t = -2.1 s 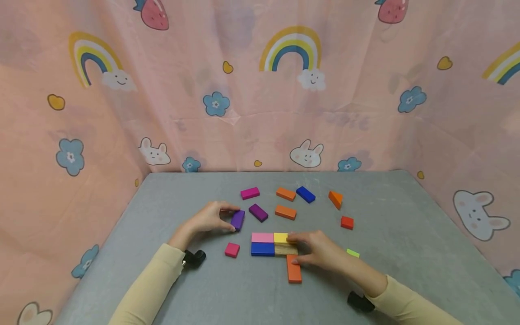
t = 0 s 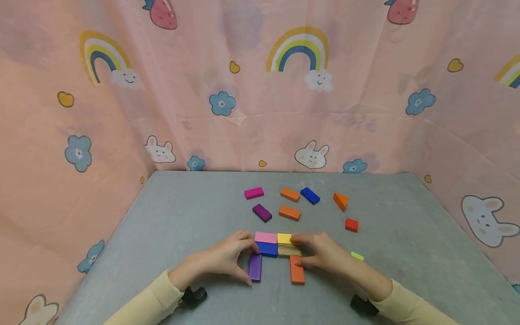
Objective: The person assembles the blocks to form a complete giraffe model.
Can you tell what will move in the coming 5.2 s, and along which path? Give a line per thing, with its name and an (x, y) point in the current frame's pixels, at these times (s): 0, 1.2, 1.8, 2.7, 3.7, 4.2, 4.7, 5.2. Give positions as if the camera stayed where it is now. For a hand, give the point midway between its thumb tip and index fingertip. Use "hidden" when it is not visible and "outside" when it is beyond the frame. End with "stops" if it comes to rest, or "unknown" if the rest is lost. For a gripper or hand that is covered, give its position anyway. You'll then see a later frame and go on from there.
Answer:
pink square block: (238, 249) (238, 249) (238, 249) (238, 249) (238, 249) (238, 249) (236, 250) (245, 259)
left hand: (263, 267) (261, 266) (260, 260) (262, 261) (262, 253) (244, 248) (244, 249) (252, 259)

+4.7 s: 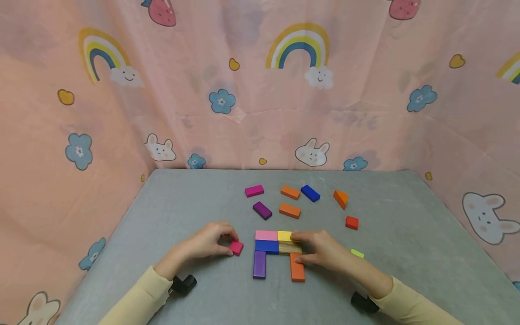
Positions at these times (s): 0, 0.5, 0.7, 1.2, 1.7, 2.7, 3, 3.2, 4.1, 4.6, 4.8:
pink square block: (236, 247) (245, 256) (251, 267) (257, 280) (257, 283) stops
left hand: (244, 247) (252, 256) (258, 267) (264, 281) (263, 284) (255, 285) (256, 284) (256, 285) (257, 287) (263, 263) (271, 250)

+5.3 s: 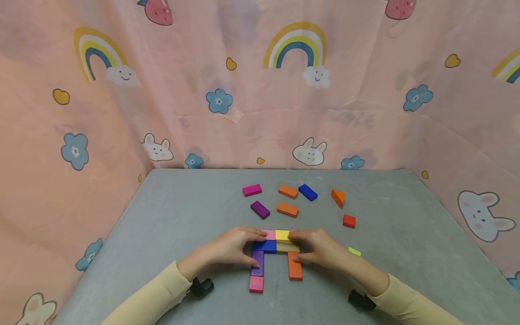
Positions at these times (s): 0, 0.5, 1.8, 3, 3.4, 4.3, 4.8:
lime green square block: (354, 252) (354, 252) (353, 257) (298, 279) (297, 282) (300, 288) (300, 289)
right hand: (297, 246) (316, 236) (355, 258) (304, 278) (303, 282) (312, 285) (312, 287)

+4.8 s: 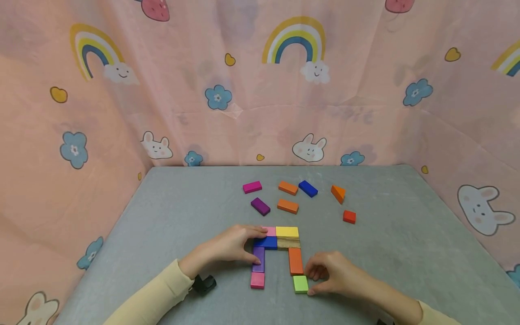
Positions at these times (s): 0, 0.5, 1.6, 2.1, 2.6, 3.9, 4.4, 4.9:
right hand: (313, 283) (312, 282) (312, 280) (312, 227) (305, 205) (301, 208) (293, 207) (293, 207)

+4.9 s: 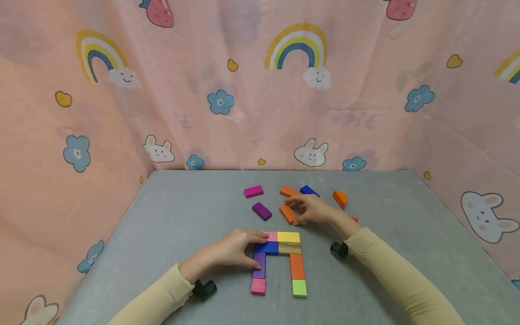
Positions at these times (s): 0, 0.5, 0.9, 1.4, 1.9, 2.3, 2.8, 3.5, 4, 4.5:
orange rectangular block: (288, 214) (295, 215) (304, 219) (313, 229) (313, 238) (309, 240) stops
right hand: (295, 212) (301, 212) (310, 219) (319, 230) (319, 238) (315, 240) (314, 241) (316, 226) (316, 194) (318, 193)

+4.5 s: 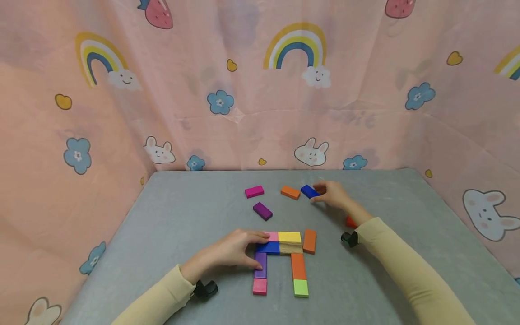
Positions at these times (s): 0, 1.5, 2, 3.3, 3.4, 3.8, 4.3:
blue rectangular block: (310, 192) (309, 196) (314, 196) (312, 219) stops
right hand: (319, 192) (315, 193) (319, 194) (316, 219) stops

